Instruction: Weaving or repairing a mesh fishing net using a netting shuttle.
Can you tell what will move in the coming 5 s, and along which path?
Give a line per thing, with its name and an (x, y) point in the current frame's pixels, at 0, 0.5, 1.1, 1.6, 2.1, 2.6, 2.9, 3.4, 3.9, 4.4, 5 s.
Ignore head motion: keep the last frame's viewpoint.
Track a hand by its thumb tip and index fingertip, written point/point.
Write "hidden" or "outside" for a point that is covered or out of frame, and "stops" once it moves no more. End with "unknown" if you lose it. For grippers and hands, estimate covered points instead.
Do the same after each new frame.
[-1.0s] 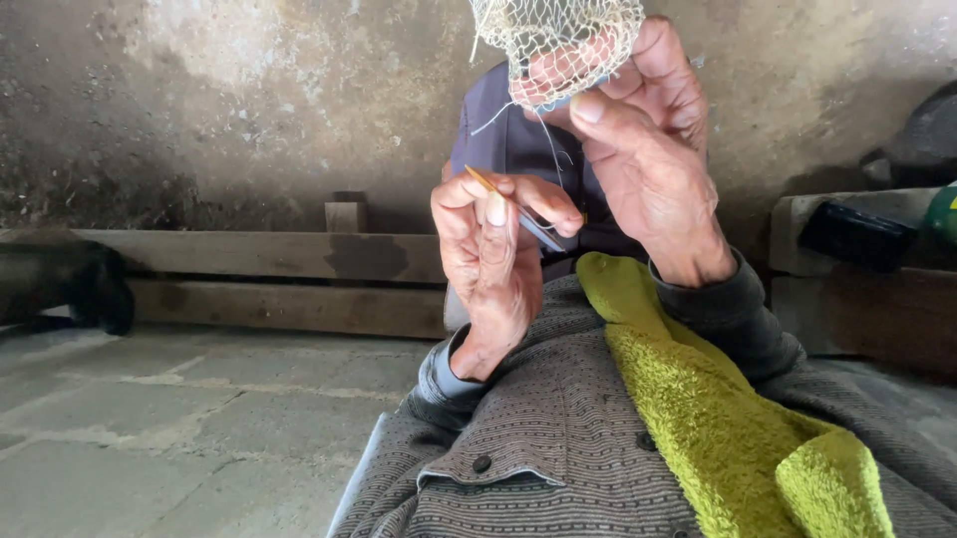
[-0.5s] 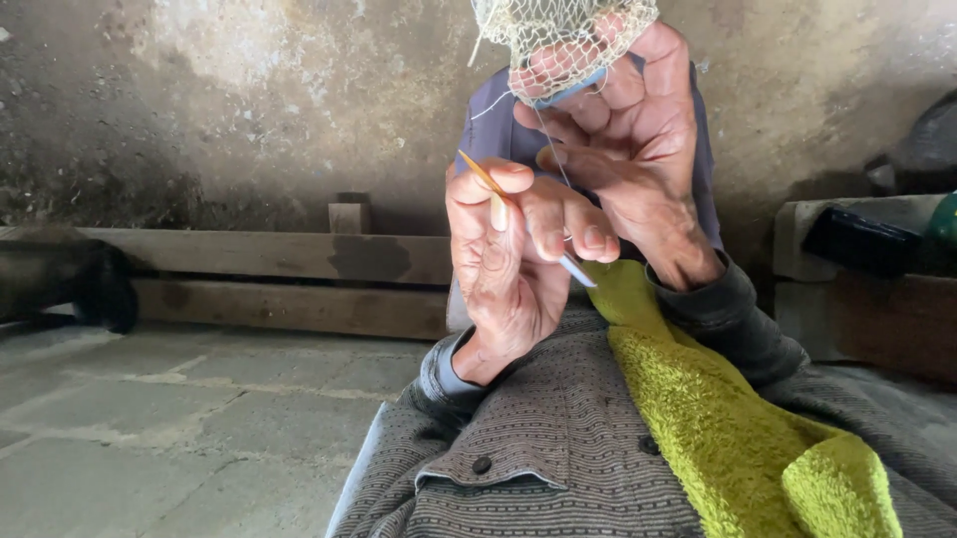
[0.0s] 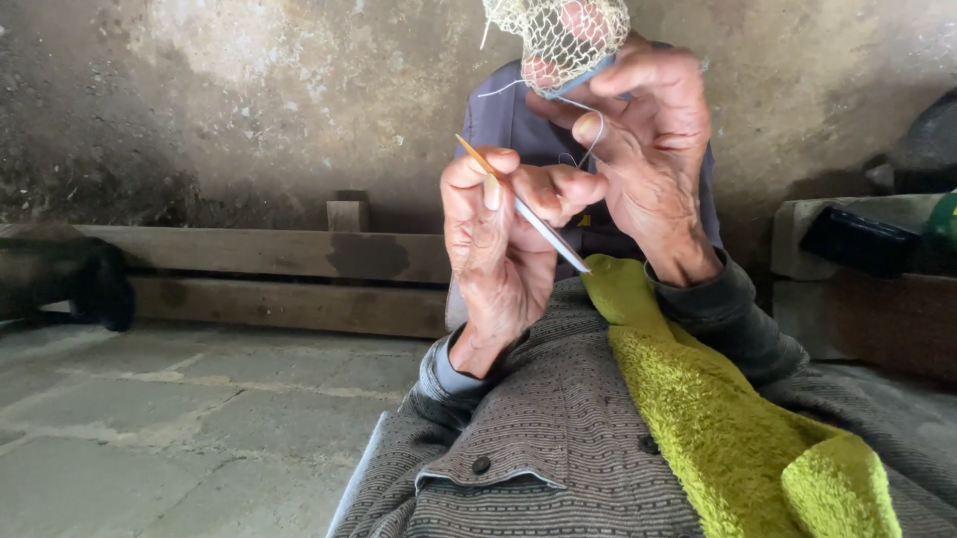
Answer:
white mesh fishing net: (565, 33) (583, 29) (602, 24) (602, 27) (591, 32) (596, 32) (603, 31) (601, 33) (594, 38) stops
orange netting shuttle with white thread: (522, 205) (492, 171) (518, 153) (540, 138) (541, 104) (559, 106) (561, 105) (563, 106) (562, 102) (553, 104) (563, 105)
blue mesh gauge stick: (580, 76) (598, 69) (617, 56) (615, 66) (600, 80) (605, 82) (611, 81) (602, 86) (598, 91) (589, 92) (590, 97)
left hand: (495, 194)/(509, 164) (467, 166)/(450, 134) (522, 186)/(546, 160) (536, 159)/(536, 131) (530, 127)/(532, 104) (546, 127)/(551, 99) (541, 124)/(549, 99) (543, 127)/(550, 104) (539, 117)/(553, 94) (535, 120)/(538, 99) (540, 122)/(551, 101)
right hand: (585, 116)/(609, 88) (621, 100)/(633, 84) (656, 72)/(660, 62) (655, 69)/(655, 64) (652, 77)/(654, 69) (660, 93)/(654, 83) (660, 99)/(659, 91) (656, 100)/(655, 96) (645, 102)/(646, 103) (651, 91)/(645, 94) (660, 87)/(651, 90)

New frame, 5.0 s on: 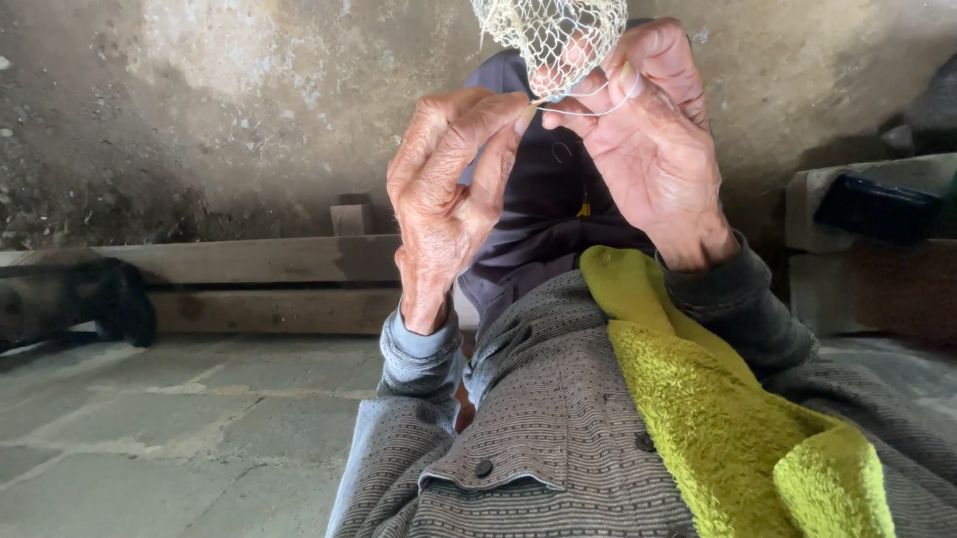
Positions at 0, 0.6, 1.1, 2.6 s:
orange netting shuttle with white thread: (532, 105) (544, 111) (538, 102) (484, 114)
left hand: (511, 124)/(519, 102) (519, 116)/(533, 106) (518, 115)/(525, 95) (543, 114)/(556, 104)
right hand: (630, 79)/(622, 82) (626, 73)/(620, 63) (633, 82)/(623, 76) (622, 75)/(597, 62)

